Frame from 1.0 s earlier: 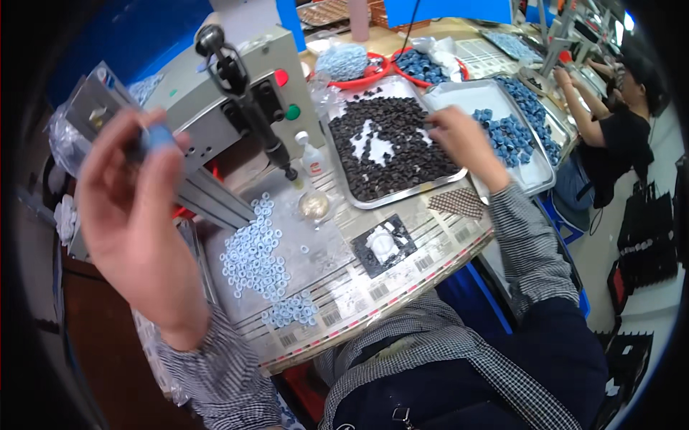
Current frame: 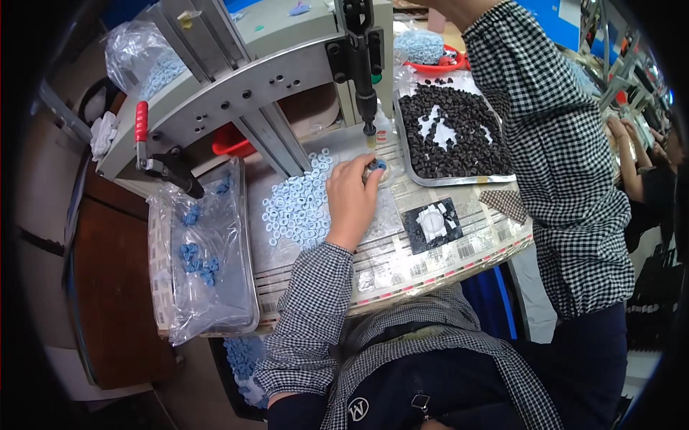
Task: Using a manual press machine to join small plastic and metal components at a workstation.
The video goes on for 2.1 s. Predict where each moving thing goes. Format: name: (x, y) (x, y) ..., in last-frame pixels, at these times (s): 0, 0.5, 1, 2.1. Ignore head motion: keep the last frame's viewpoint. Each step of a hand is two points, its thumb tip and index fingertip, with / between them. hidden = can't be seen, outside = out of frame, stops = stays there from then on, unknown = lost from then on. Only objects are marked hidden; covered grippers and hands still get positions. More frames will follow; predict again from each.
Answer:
press lever with white tube handle: hidden (418, 97) (392, 122) (392, 122)
left hand: (380, 174)/(371, 158) (381, 169)/(361, 140) (316, 189)/(313, 176) (360, 218)/(360, 213)
right hand: outside (379, 176)/(366, 150) (451, 122)/(444, 116) (461, 137)/(454, 127)

